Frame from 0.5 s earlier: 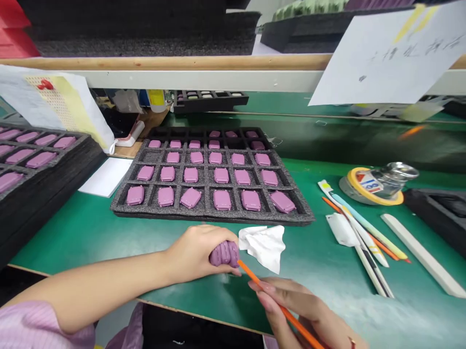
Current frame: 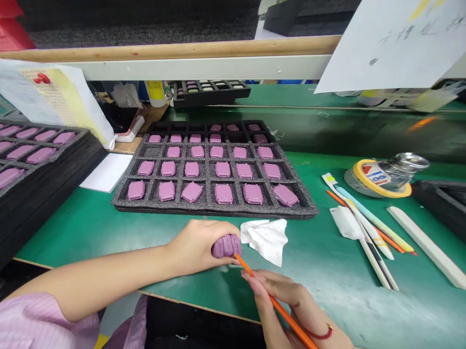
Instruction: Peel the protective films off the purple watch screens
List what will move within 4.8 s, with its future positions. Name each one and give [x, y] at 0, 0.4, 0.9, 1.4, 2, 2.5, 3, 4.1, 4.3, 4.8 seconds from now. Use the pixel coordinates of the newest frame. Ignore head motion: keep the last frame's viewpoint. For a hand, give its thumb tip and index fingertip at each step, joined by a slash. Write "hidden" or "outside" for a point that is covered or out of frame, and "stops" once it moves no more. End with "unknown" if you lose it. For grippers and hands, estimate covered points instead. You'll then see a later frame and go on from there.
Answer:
orange plastic stick: [278, 306] [281, 299] [276, 301] [267, 300] [271, 300] [275, 297] [267, 298] [290, 288] [294, 285] [273, 301]
right hand: [255, 275]/[252, 283] [253, 275]/[253, 284] [255, 275]/[251, 278] [251, 275]/[244, 276] [252, 274]/[249, 282] [253, 269]/[250, 276] [251, 273]/[246, 277] [255, 264]/[255, 274] [260, 262]/[259, 275] [253, 272]/[248, 277]

